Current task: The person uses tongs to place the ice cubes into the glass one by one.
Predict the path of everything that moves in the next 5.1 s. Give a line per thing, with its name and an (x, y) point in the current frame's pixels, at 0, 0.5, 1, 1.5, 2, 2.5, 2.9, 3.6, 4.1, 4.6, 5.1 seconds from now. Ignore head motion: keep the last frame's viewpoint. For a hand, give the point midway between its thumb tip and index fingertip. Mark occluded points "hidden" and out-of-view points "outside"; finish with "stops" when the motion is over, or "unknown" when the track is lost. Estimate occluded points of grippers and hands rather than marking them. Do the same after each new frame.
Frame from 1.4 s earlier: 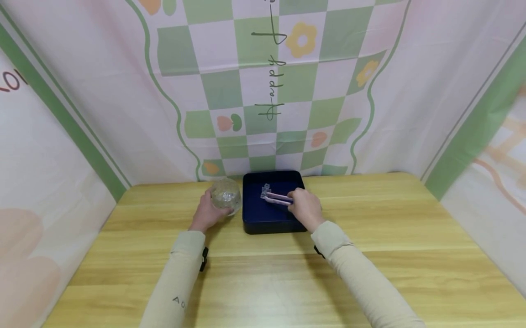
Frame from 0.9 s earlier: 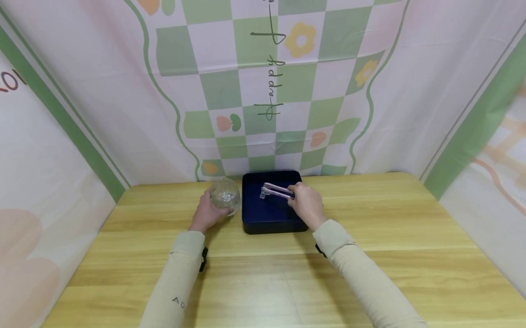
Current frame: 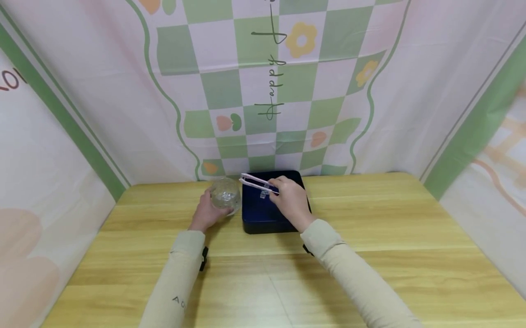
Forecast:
pink tongs: (261, 184) (247, 190) (247, 193) (250, 186) (266, 184) (274, 193) (275, 196) (275, 197) (276, 198) (276, 198) (276, 191)
clear ice cube: (243, 179) (230, 185) (230, 190) hidden hidden hidden hidden hidden hidden hidden hidden
right hand: (279, 188) (268, 193) (267, 196) (270, 189) (284, 187) (293, 196) (293, 199) (292, 201) (293, 202) (294, 201) (296, 195)

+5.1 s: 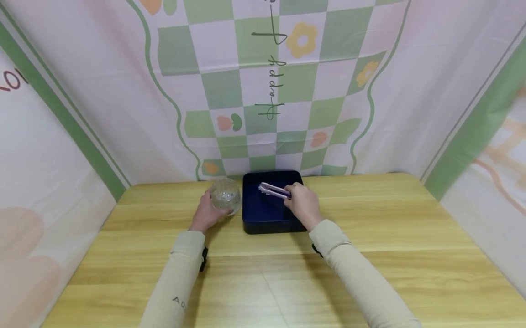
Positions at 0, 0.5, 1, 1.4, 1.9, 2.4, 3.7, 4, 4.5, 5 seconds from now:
pink tongs: (276, 191) (272, 184) (255, 187) (251, 191) (251, 192) (257, 186) (279, 193) stops
clear ice cube: (262, 187) (255, 177) (238, 182) (233, 187) hidden hidden hidden hidden hidden hidden
right hand: (296, 195) (290, 188) (275, 192) (271, 195) (270, 196) (276, 190) (299, 197) stops

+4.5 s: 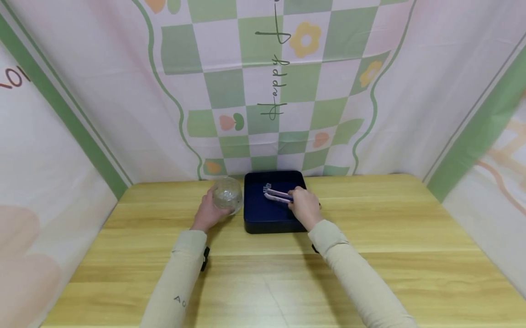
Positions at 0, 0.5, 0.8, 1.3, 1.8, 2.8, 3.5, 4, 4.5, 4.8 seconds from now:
pink tongs: (280, 196) (280, 196) (280, 195) (281, 188) (278, 183) (253, 188) (250, 191) (251, 192) (264, 186) (271, 188)
clear ice cube: (268, 193) (268, 193) (268, 192) (267, 183) (263, 177) (236, 184) (234, 188) hidden hidden hidden
right hand: (300, 199) (299, 199) (299, 198) (300, 192) (297, 187) (274, 191) (270, 195) (271, 195) (284, 190) (290, 191)

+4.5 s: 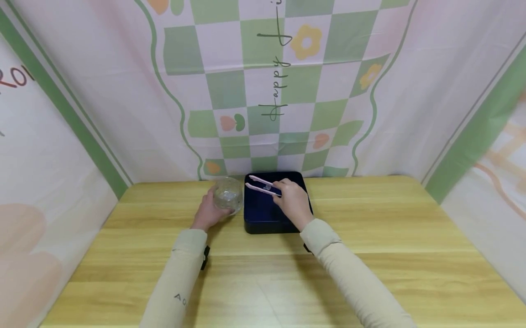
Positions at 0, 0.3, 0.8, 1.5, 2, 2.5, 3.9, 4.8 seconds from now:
pink tongs: (265, 186) (271, 189) (277, 192) (276, 193) (276, 194) (276, 195) (271, 182) (250, 191)
clear ice cube: (265, 190) (265, 190) (265, 190) (265, 190) (264, 191) (263, 193) (255, 176) (233, 187)
right hand: (284, 190) (290, 192) (295, 196) (294, 196) (294, 197) (294, 198) (289, 185) (269, 193)

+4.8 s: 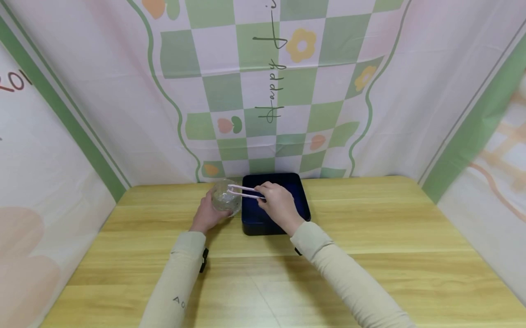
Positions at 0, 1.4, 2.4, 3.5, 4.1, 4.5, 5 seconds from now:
pink tongs: (247, 192) (245, 195) (266, 182) (277, 189) stops
right hand: (267, 194) (265, 196) (283, 186) (295, 192) stops

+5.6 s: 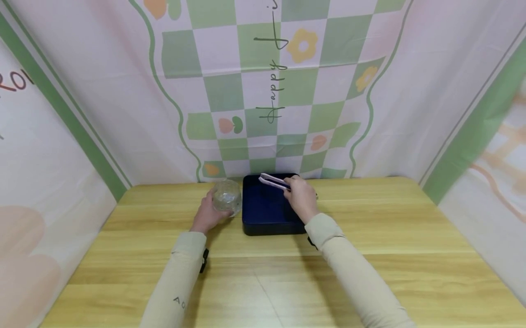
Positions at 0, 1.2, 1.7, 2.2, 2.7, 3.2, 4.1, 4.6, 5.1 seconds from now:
pink tongs: (276, 182) (243, 188) (238, 194) (238, 196) (243, 191) (269, 169) (331, 182) (334, 193) (337, 198)
clear ice cube: (263, 177) (226, 184) (223, 191) (223, 194) hidden hidden hidden hidden hidden
right hand: (295, 185) (262, 191) (258, 196) (258, 198) (262, 193) (288, 174) (347, 191) (351, 204) (351, 207)

